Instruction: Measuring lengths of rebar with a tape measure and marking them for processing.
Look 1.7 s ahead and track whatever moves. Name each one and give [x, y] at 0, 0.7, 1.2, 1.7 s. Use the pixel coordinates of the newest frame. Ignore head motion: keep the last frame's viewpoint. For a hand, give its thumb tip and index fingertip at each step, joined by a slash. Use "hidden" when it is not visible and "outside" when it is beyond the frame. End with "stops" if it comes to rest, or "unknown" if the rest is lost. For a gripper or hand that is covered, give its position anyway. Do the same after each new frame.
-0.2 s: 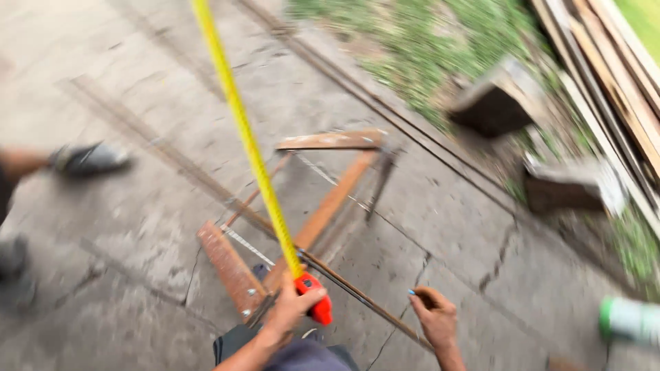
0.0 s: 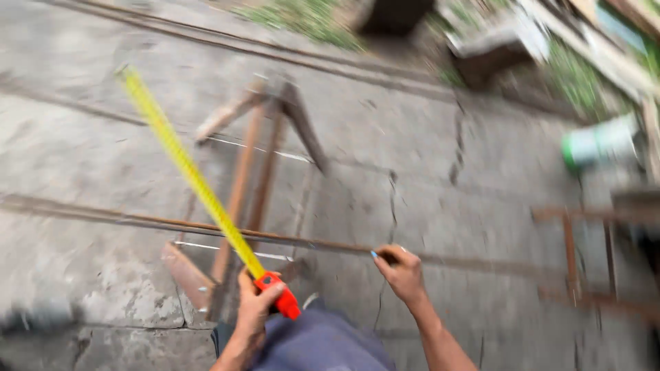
red tape measure: [278, 295] [353, 365] [341, 327] [305, 299]
small blue chalk: [374, 255] [457, 368] outside [404, 367]
left hand: [281, 286]/[259, 266] [354, 350]/[352, 326] [343, 312]/[346, 302] [313, 290]/[315, 287]
right hand: [374, 257]/[375, 254] outside/[456, 369] outside outside/[405, 369]

